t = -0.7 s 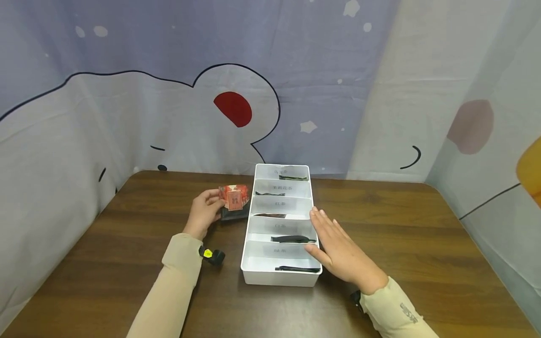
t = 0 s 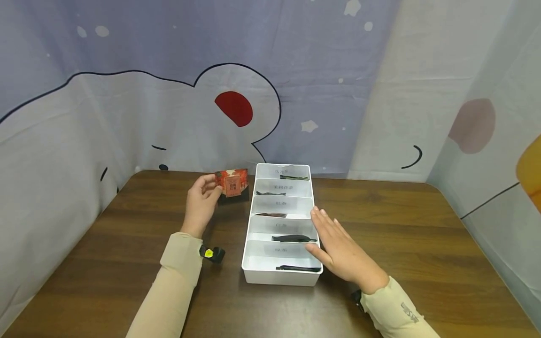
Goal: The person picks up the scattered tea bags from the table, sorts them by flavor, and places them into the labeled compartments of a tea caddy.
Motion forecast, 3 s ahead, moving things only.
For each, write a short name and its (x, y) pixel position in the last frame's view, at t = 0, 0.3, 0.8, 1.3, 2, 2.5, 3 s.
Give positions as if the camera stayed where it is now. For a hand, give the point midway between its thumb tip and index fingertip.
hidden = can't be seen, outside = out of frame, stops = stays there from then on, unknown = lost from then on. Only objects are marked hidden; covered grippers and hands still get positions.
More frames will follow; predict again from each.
red and black tea bag packet: (233, 185) (235, 182) (252, 182) (262, 190) (268, 204) (270, 213) (270, 213)
left hand: (219, 182) (220, 178) (234, 180) (246, 189) (251, 200) (250, 206) (246, 202)

